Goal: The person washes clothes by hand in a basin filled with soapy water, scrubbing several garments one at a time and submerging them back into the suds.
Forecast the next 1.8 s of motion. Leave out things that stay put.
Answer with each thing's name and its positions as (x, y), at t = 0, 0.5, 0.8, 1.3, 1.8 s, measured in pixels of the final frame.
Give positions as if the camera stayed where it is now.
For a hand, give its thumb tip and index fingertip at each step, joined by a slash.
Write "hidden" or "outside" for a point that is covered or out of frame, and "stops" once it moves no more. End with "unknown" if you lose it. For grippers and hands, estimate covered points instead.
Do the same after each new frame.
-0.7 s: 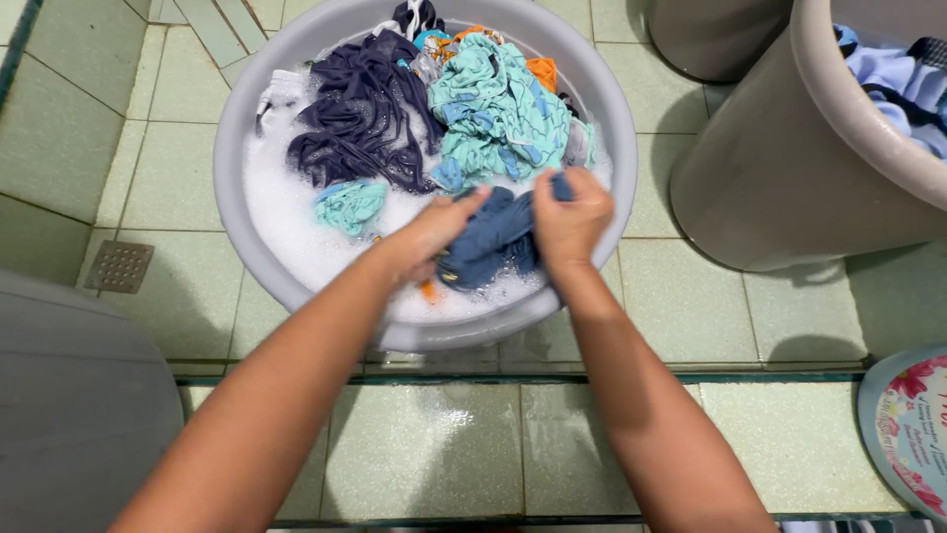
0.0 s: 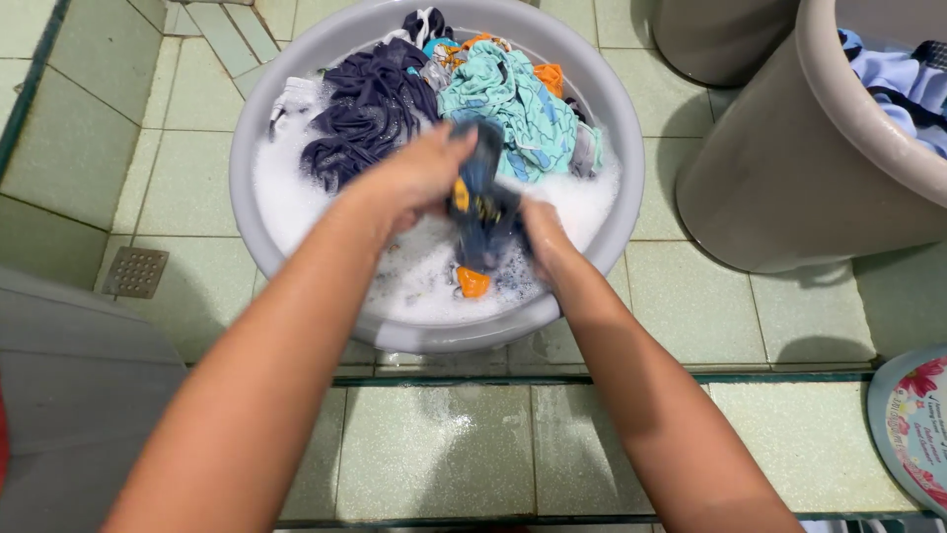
dark blue garment: (482, 200) (491, 205) (475, 189) (499, 208) (468, 242)
left hand: (466, 140)/(468, 139) (479, 163)/(502, 192) (484, 181)/(507, 192) (513, 168)/(515, 196) (422, 229)/(415, 215)
right hand: (500, 200)/(493, 208) (491, 150)/(494, 159) (480, 171)/(497, 186) (474, 189)/(498, 223) (489, 227)/(515, 226)

